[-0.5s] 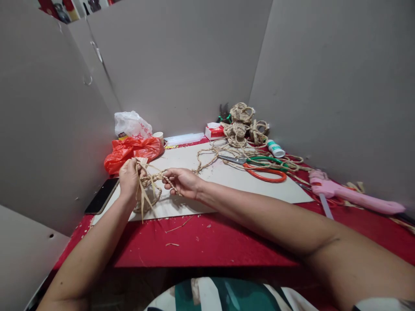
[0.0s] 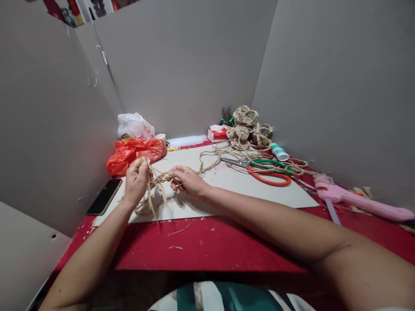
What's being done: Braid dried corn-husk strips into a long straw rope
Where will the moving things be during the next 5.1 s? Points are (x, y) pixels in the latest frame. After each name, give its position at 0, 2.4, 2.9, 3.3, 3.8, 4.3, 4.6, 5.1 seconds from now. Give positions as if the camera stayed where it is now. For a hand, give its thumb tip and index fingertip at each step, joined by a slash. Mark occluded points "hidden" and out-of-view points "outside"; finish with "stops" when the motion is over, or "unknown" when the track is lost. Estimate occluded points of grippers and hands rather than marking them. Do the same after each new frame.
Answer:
braided corn-husk rope: (162, 177) (127, 111) (188, 43) (205, 55) (173, 173) (198, 175) (208, 176) (181, 170)
right hand: (169, 176)/(170, 177) (235, 95)/(237, 99) outside unknown

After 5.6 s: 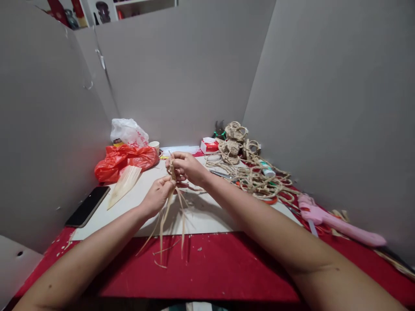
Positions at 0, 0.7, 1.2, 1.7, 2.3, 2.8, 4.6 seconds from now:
braided corn-husk rope: (172, 167) (181, 165) (178, 165) (179, 172) (185, 170) (186, 175) (179, 161)
left hand: (178, 180)/(184, 184) (176, 175)/(183, 171) (177, 176)/(180, 174) (182, 183)/(182, 183) (181, 180)/(182, 181) (181, 181)/(184, 183) (179, 166)/(186, 167)
right hand: (172, 165)/(171, 165) (187, 162)/(188, 163) (182, 168)/(179, 162) (177, 172)/(179, 173) (190, 168)/(191, 168) (188, 171)/(190, 171) unknown

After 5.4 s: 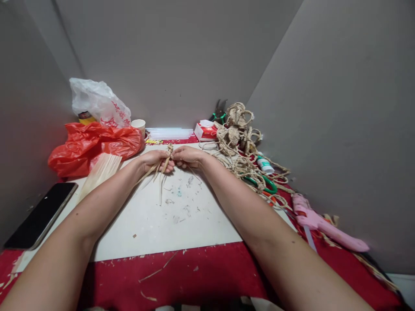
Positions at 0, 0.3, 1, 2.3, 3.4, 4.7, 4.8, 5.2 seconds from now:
left hand: (170, 156)/(174, 160) (171, 157)/(172, 161) (170, 158)/(168, 164) (174, 157)/(170, 162) (173, 159)/(168, 159) (169, 163)/(167, 167) (172, 168)/(171, 170) (156, 167)/(149, 175)
right hand: (171, 160)/(172, 160) (170, 158)/(173, 161) (170, 158)/(174, 160) (173, 162)/(177, 163) (173, 171)/(179, 177) (169, 159)/(175, 160) (169, 159)/(176, 160) (172, 160)/(172, 161)

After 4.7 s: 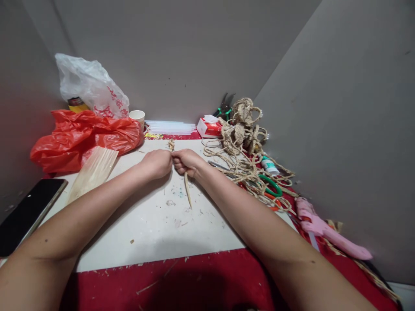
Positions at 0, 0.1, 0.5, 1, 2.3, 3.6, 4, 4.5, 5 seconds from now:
dried corn husk leaf: (95, 170) (95, 170) (95, 170) (93, 178) (148, 206) (146, 196) (171, 201) (162, 203) (170, 203)
left hand: (171, 161)/(168, 165) (174, 166)/(172, 168) (157, 166)/(149, 174) (96, 164)/(88, 166) (175, 153)/(173, 158) (174, 155)/(171, 160) (175, 155)/(174, 159) stops
right hand: (170, 156)/(177, 158) (170, 156)/(178, 158) (173, 158)/(173, 159) (170, 159)/(172, 160) (173, 156)/(174, 158) (171, 183)/(175, 181) (172, 164)/(173, 161) (169, 160)/(176, 168) (174, 166)/(178, 168)

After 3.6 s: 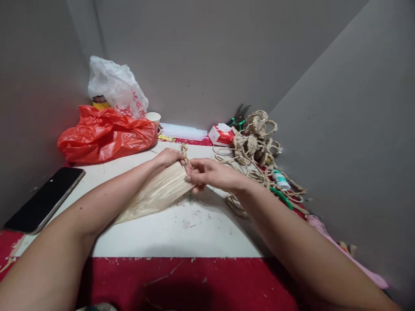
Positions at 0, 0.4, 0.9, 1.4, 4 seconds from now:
dried corn husk leaf: (158, 193) (180, 201) (172, 201) (179, 202) (181, 207)
right hand: (183, 183)/(187, 181) (184, 165)/(185, 162) (182, 161)/(189, 170) (186, 167)/(190, 170) (189, 156)/(193, 160)

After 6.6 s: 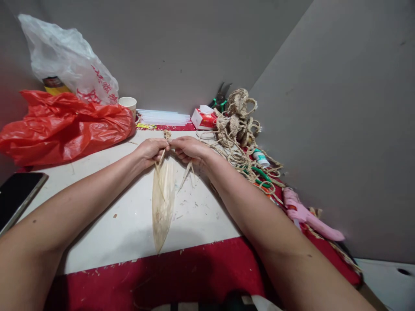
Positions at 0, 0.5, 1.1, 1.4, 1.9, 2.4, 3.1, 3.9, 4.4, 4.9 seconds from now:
dried corn husk leaf: (163, 203) (163, 203) (163, 203) (163, 203) (163, 202) (167, 213) stops
left hand: (172, 146)/(171, 146) (170, 148)/(174, 147) (166, 149)/(162, 154) (173, 166)/(171, 168) (161, 171)/(154, 169) (173, 141)/(171, 145) (178, 148)/(176, 154) (176, 151)/(173, 152) (174, 147)/(164, 147) (177, 147)/(169, 148)
right hand: (166, 141)/(173, 148) (168, 144)/(173, 150) (167, 150)/(173, 151) (168, 151)/(178, 151) (171, 146)/(179, 145) (171, 145)/(178, 145) (174, 150)/(176, 155) (172, 151)/(176, 158) (172, 153)/(172, 157) (169, 158)/(169, 158)

